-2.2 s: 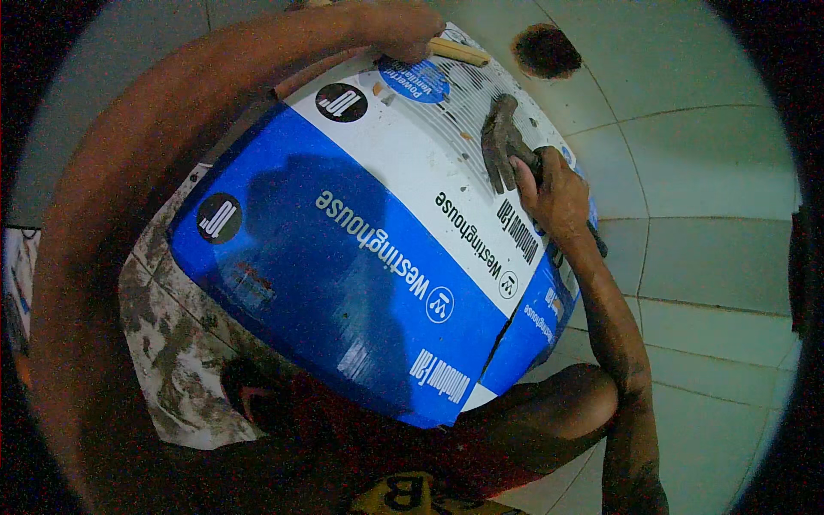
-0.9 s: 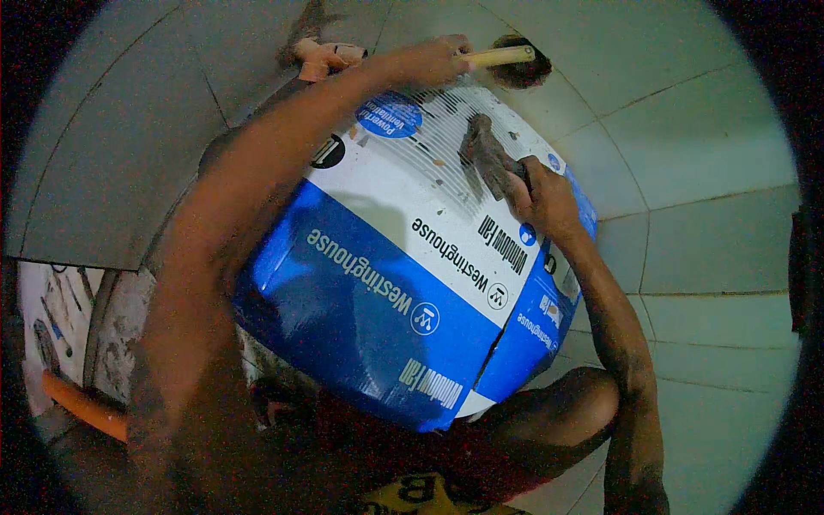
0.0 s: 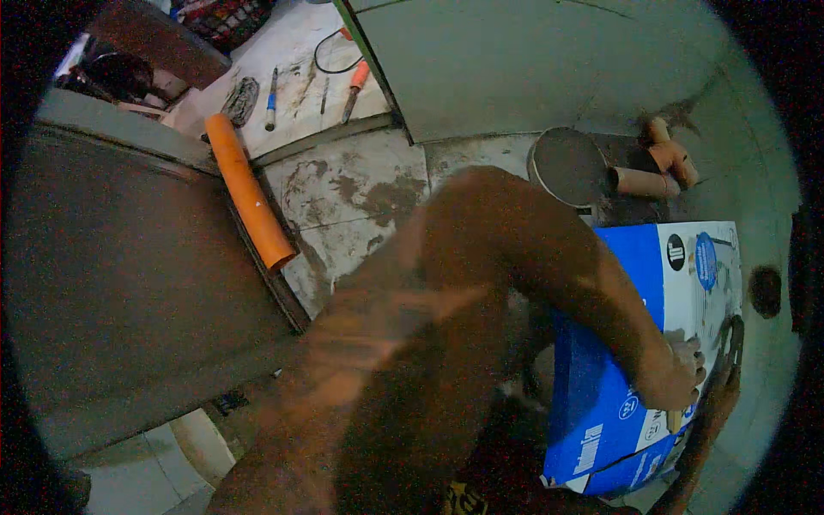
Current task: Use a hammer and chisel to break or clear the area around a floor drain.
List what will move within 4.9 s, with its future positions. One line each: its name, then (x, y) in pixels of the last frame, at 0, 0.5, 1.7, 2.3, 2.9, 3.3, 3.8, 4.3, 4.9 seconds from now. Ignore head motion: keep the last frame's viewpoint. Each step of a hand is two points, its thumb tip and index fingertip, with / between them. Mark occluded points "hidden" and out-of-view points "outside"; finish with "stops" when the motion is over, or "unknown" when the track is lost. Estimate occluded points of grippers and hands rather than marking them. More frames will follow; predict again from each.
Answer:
claw hammer with black handle: (731, 350) (738, 379) (716, 338) (728, 361) (731, 353) (769, 349) (759, 346) (764, 333) (759, 334)
chisel with orange handle: (355, 88) (355, 88) outside (766, 249) (757, 228) (755, 243) (744, 235) (744, 247) (745, 247)
left hand: (670, 402)/(683, 389) (345, 108)/(339, 107) outside/(579, 4) (774, 279)/(774, 264) (771, 266)/(768, 258) (759, 277)/(761, 268) (765, 273)/(762, 261) (761, 276)/(760, 269) (764, 283)/(761, 274)
right hand: (731, 364)/(731, 363) (734, 377)/(738, 377) (709, 349)/(714, 352) (726, 354)/(715, 364) (729, 355)/(714, 371) (757, 357)/(772, 347) (746, 364)/(761, 361) (742, 351)/(752, 354) (748, 351)/(766, 345)

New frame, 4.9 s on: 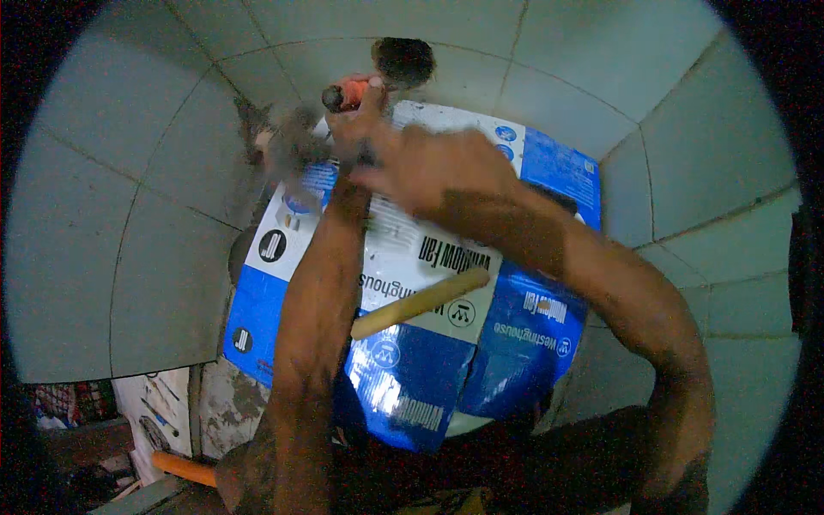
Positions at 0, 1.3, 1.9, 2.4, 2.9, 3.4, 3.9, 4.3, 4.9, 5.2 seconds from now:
claw hammer with black handle: (345, 151) (362, 117) (395, 108) (368, 60) (373, 34) (360, 10) (353, 50) (382, 56) stops
chisel with orange handle: (355, 93) (361, 88) (376, 84) (380, 71) (376, 75) (368, 52) (349, 68) (379, 74) (399, 64) (388, 69)
left hand: (374, 79)/(369, 81) (377, 78)/(367, 75) (383, 85)/(382, 78) (400, 66)/(399, 66) (393, 72)/(392, 70) (375, 73)/(373, 65) (365, 58)/(365, 69) (379, 62)/(380, 68) (415, 60)/(415, 62) (404, 61)/(407, 70)
right hand: (364, 174)/(382, 118) (355, 167)/(383, 113) (381, 130)/(406, 94) (397, 69)/(397, 40) (386, 60)/(385, 39) (348, 35)/(415, 21) (284, 81)/(341, 53) (394, 65)/(400, 41) (377, 94)/(395, 61) (380, 85)/(378, 58)

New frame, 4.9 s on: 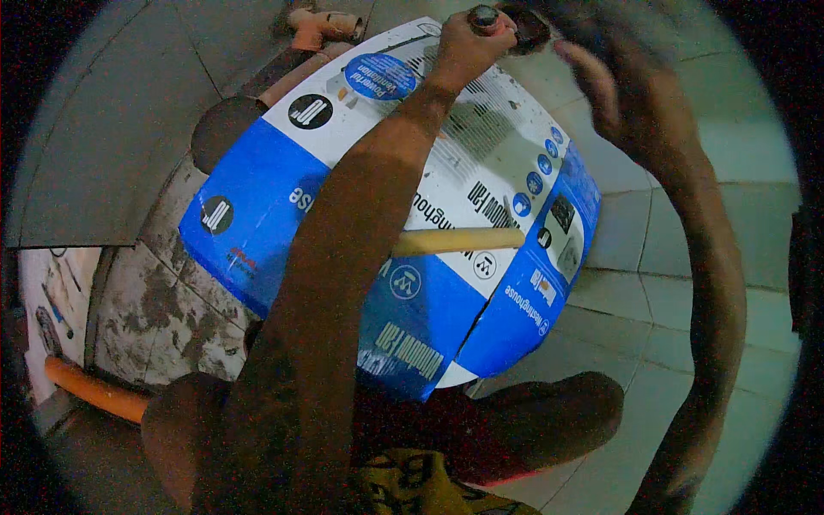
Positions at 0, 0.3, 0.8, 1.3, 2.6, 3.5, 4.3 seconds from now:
claw hammer with black handle: (586, 32) (576, 27) outside (581, 5) (446, 167) (437, 74) (630, 25)
chisel with orange handle: (489, 23) (484, 22) (427, 7) (415, 10) (432, 11) (443, 22) (461, 2)
left hand: (506, 30)/(503, 31) (502, 25)/(500, 33) (458, 8)/(443, 23) (446, 7)/(443, 12) (462, 29)/(458, 16) (473, 33)/(469, 21) (491, 18)/(481, 13)
right hand: (558, 50)/(576, 39) (560, 45)/(560, 25) (533, 6)/(568, 7) (559, 19)/(594, 30) (466, 205)/(501, 193) (439, 111)/(482, 72) (614, 17)/(633, 52)

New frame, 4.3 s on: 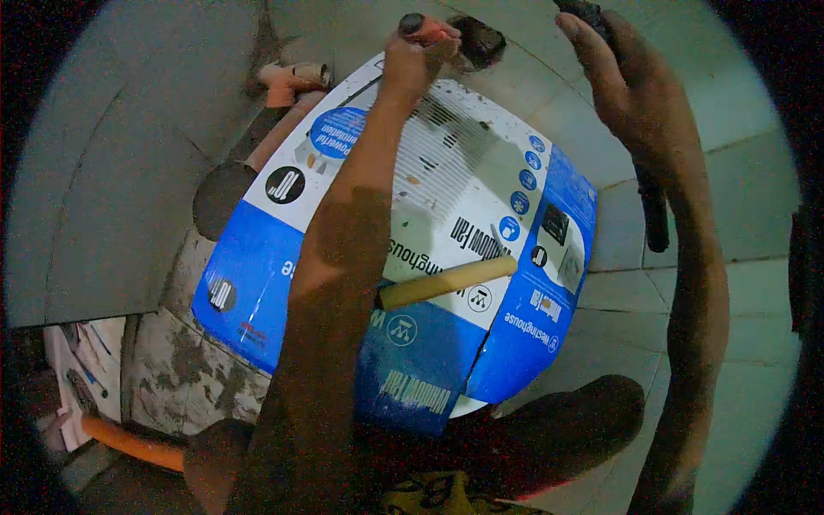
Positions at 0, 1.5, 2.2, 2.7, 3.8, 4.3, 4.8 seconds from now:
claw hammer with black handle: (592, 23) (662, 116) (640, 112) (480, 0) (569, 24) (491, 15) (547, 77)
chisel with orange handle: (430, 31) (473, 21) (474, 20) (445, 29) (483, 36) (454, 38) (484, 68)
left hand: (463, 41)/(453, 38) (494, 34)/(483, 32) (473, 23)/(472, 35) (465, 27)/(456, 33) (509, 35)/(512, 37) (475, 45)/(472, 38) (493, 60)/(494, 47)
right hand: (573, 20)/(604, 52) outside outside (496, 19)/(520, 15) (535, 33)/(569, 24) (482, 47)/(506, 21) (550, 98)/(570, 84)

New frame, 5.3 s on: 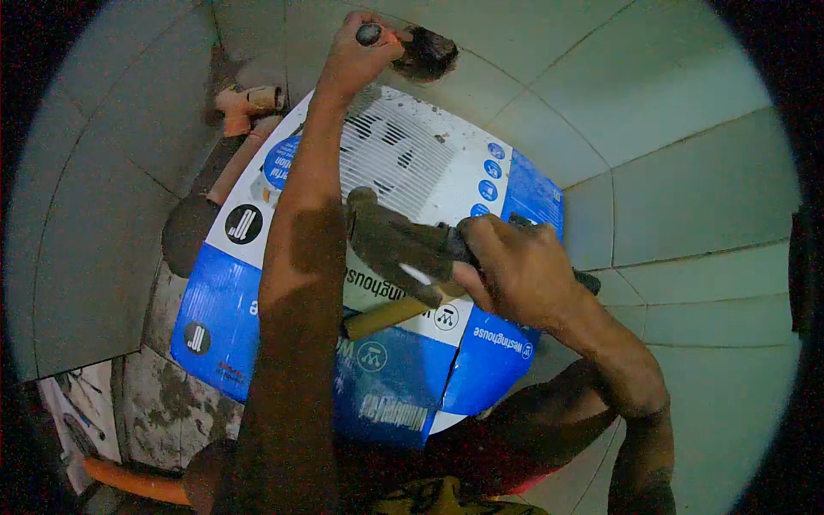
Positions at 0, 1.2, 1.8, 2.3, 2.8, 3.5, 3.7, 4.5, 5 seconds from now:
claw hammer with black handle: (444, 242) (483, 56) (478, 83) (425, 116) (445, 93) (454, 177) (456, 178) (518, 49) (518, 38)
chisel with orange handle: (379, 39) (417, 43) (403, 45) (395, 63) (395, 72) (402, 36) (396, 30) (427, 36) (424, 43)
left hand: (415, 42)/(400, 22) (438, 38)/(431, 36) (438, 60)/(441, 55) (425, 71)/(426, 61) (424, 85)/(425, 63) (435, 39)/(417, 33) (428, 28)/(413, 34) (457, 52)/(451, 46) (443, 55)/(434, 48)
right hand: (448, 274)/(481, 246) (486, 69)/(495, 53) (461, 98)/(489, 80) (422, 139)/(459, 124) (434, 123)/(470, 113) (442, 198)/(477, 178) (441, 206)/(477, 184) (502, 64)/(507, 54) (499, 56)/(509, 36)

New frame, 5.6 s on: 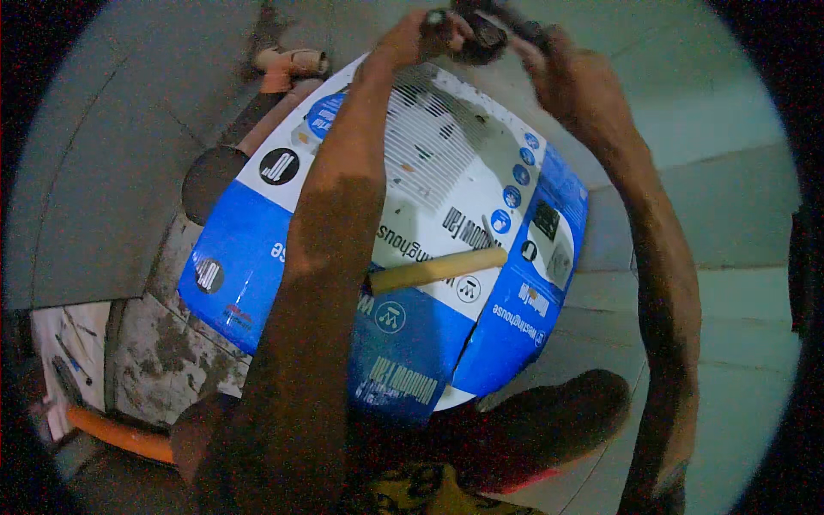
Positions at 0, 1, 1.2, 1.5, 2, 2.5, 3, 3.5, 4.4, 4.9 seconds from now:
claw hammer with black handle: (528, 31) (574, 48) (565, 48) (583, 47) (544, 57) (552, 34) (601, 48) (588, 85) (504, 67) (511, 124)
chisel with orange handle: (444, 26) (414, 29) (430, 32) (457, 29) (464, 32) (467, 37) (458, 39) (481, 44) (441, 54) (473, 57)
left hand: (471, 36)/(471, 24) (440, 41)/(435, 38) (452, 39)/(445, 32) (478, 51)/(476, 35) (483, 51)/(479, 38) (485, 53)/(486, 34) (475, 55)/(481, 34) (499, 65)/(504, 45) (463, 65)/(471, 45) (482, 75)/(497, 66)
right hand: (533, 56)/(544, 38) (561, 61)/(582, 68) (551, 63)/(578, 74) (551, 62)/(576, 60) (534, 76)/(554, 74) (539, 54)/(556, 46) (544, 59)/(568, 42) (544, 88)/(558, 75) (518, 94)/(525, 94) (513, 148)/(531, 129)

